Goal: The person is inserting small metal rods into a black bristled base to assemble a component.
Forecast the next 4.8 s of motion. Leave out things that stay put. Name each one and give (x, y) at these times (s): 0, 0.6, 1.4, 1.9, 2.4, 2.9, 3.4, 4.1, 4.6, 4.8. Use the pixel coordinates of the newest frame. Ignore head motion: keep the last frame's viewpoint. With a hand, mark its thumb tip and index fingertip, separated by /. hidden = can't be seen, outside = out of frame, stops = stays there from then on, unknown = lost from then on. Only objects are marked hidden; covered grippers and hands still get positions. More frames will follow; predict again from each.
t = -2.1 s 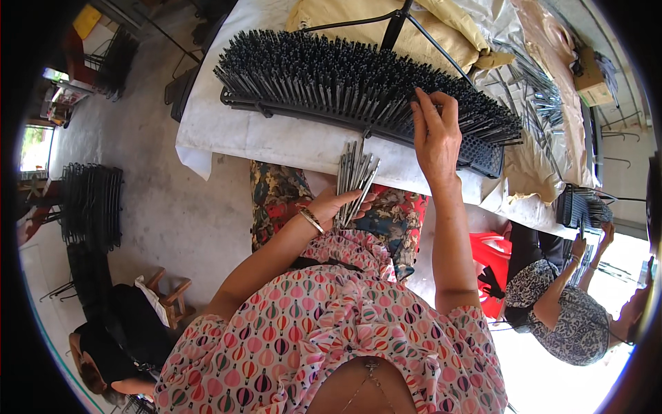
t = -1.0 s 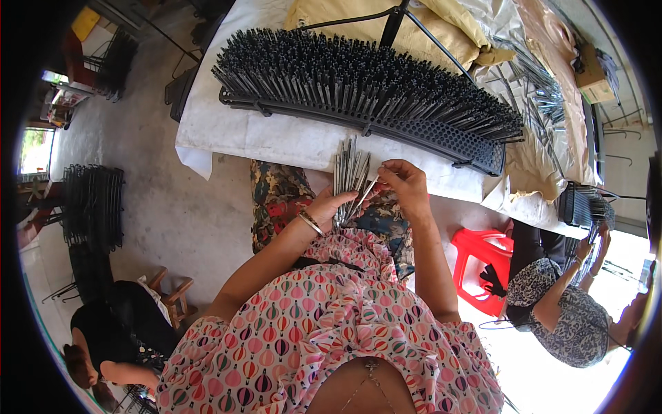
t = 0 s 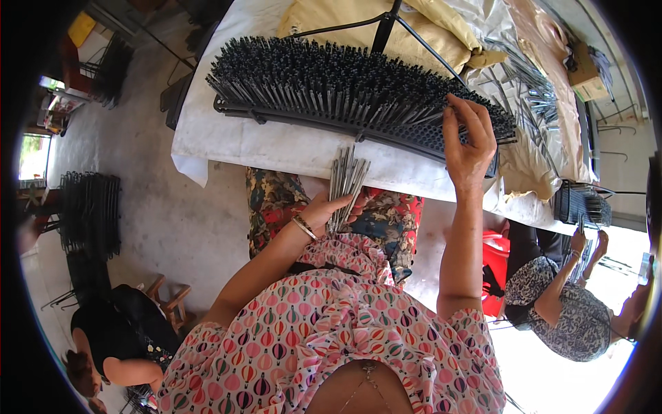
few thin metal rods: hidden hidden hidden hidden hidden (387, 196) (439, 114) (429, 118) stops
left hand: (350, 195)/(359, 194) (351, 191)/(364, 195) (351, 187)/(367, 191) (352, 187)/(363, 190) (353, 181)/(366, 186) (357, 174)/(368, 179) (362, 200)/(367, 193) (357, 195)/(363, 193) stops
right hand: (450, 112)/(453, 98) (425, 117)/(422, 101) (368, 225)/(356, 213) (363, 221)/(358, 209) (363, 222)/(357, 213) (410, 187)/(408, 176) (457, 111)/(458, 99) (443, 114)/(449, 102) stops

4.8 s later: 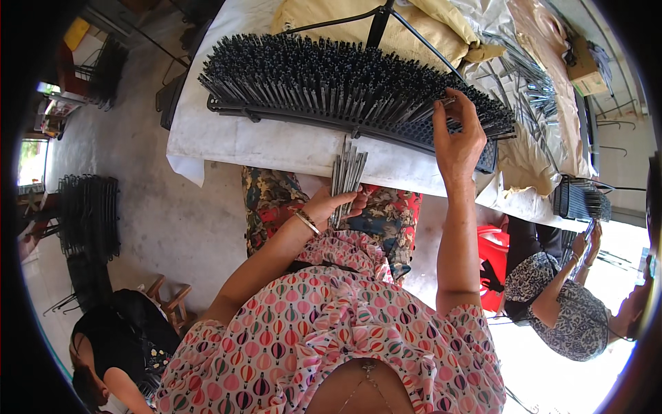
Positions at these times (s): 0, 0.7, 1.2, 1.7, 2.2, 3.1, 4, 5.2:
right hand: (441, 106)/(449, 93) (438, 107)/(444, 91) (444, 105)/(459, 86) (446, 108)/(467, 89) (440, 114)/(445, 100) (370, 211)/(361, 200) (445, 113)/(447, 102) (438, 114)/(449, 105)

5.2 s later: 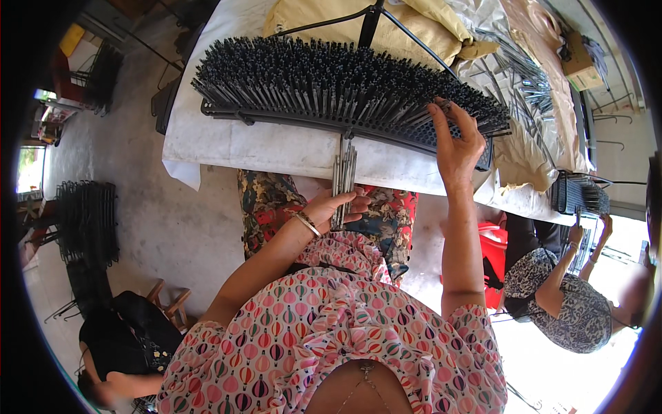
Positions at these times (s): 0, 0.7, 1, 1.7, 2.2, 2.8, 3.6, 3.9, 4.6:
bundle of thin metal rods: (342, 182) (344, 181) (344, 181) (343, 181) (343, 181) (347, 184) (351, 186) (352, 185) (352, 199)
left hand: (352, 193)/(362, 191) (353, 192)/(361, 191) (354, 192)/(361, 191) (349, 186)/(360, 188) (345, 185)/(356, 189) (349, 181)/(358, 187) (350, 196)/(358, 197) (350, 197)/(360, 196) (356, 209)/(365, 208)
right hand: (432, 112)/(443, 103) (425, 111)/(432, 97) (426, 111)/(432, 99) (409, 152)/(408, 142) (361, 212)/(355, 202) (468, 114)/(471, 105) (440, 110)/(443, 97) (445, 134)/(446, 121) (400, 153)/(395, 154)

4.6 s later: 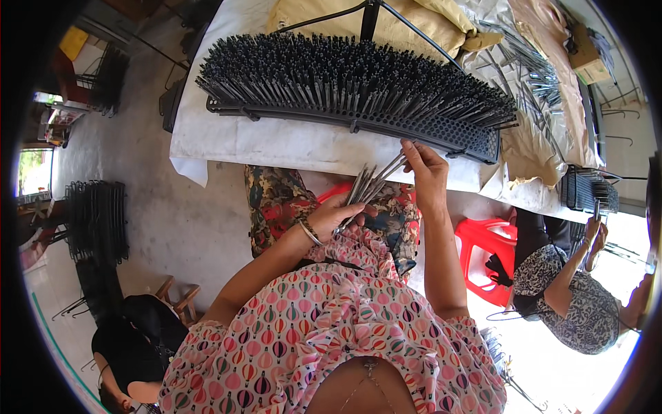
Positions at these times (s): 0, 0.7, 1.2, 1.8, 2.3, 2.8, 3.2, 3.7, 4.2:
bundle of thin metal rods: (359, 194) (357, 186) (359, 179) (359, 185) (356, 183) (361, 183) stops
few thin metal rods: hidden hidden (384, 173) (378, 204) (441, 165) (442, 108) (437, 110) (431, 115) (424, 113)
left hand: (363, 203)/(372, 202) (364, 193)/(371, 191) (364, 186)/(370, 178) (365, 195)/(370, 189) (366, 187)/(370, 185) (367, 188)/(376, 186) stops
right hand: (406, 146)/(401, 147) (385, 197)/(389, 183) (373, 179)/(378, 169) (374, 187)/(371, 186) (453, 153)/(452, 144) (451, 105)/(454, 94) (451, 110)/(455, 99) (444, 117)/(446, 105) (441, 113)/(449, 93)

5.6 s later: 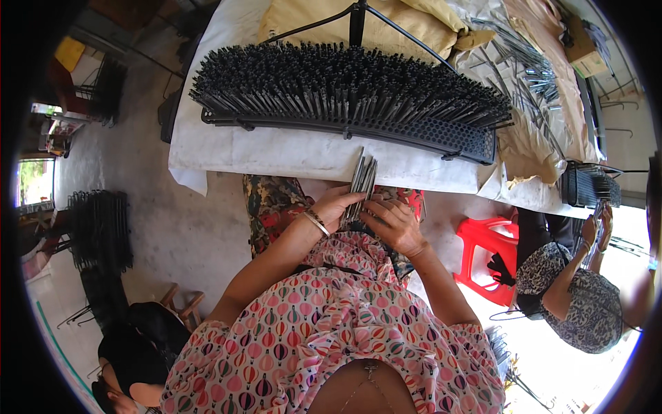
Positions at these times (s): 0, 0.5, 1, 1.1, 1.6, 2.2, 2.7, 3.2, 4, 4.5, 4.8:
few thin metal rods: hidden (383, 181) (387, 111) (384, 112) (379, 108) (370, 111) hidden hidden hidden hidden hidden
few thin metal rods: hidden hidden hidden hidden hidden hidden hidden hidden (403, 160) (417, 125) (413, 146)
right hand: (377, 225)/(367, 215) (390, 201)/(386, 193) (400, 108)/(405, 96) (394, 108)/(398, 96) (388, 102)/(393, 90) (380, 103)/(385, 91) (386, 110)/(387, 98) (370, 215)/(362, 202) (414, 166)/(419, 157) (445, 121)/(441, 113) (443, 135)/(438, 128)

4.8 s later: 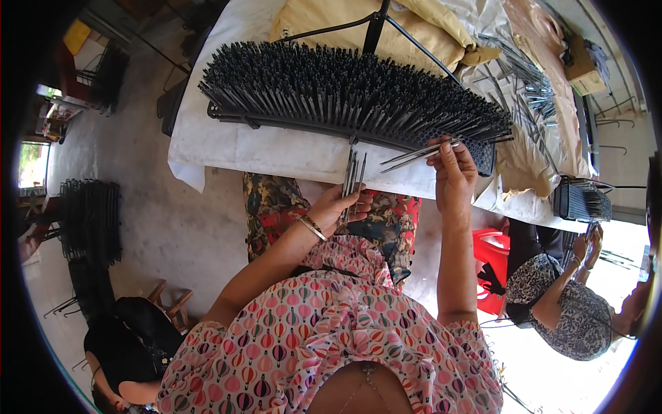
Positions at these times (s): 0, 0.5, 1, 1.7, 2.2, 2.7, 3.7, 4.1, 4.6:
few thin metal rods: (418, 155) (417, 125) (409, 121) hidden hidden hidden hidden hidden hidden
right hand: (447, 146)/(442, 139) (428, 122)/(434, 112) (419, 119)/(428, 108) (404, 122)/(405, 109) (376, 217)/(367, 201) (371, 225)/(362, 211) (432, 121)/(435, 112) (423, 123)/(428, 109) (420, 152)/(418, 141)

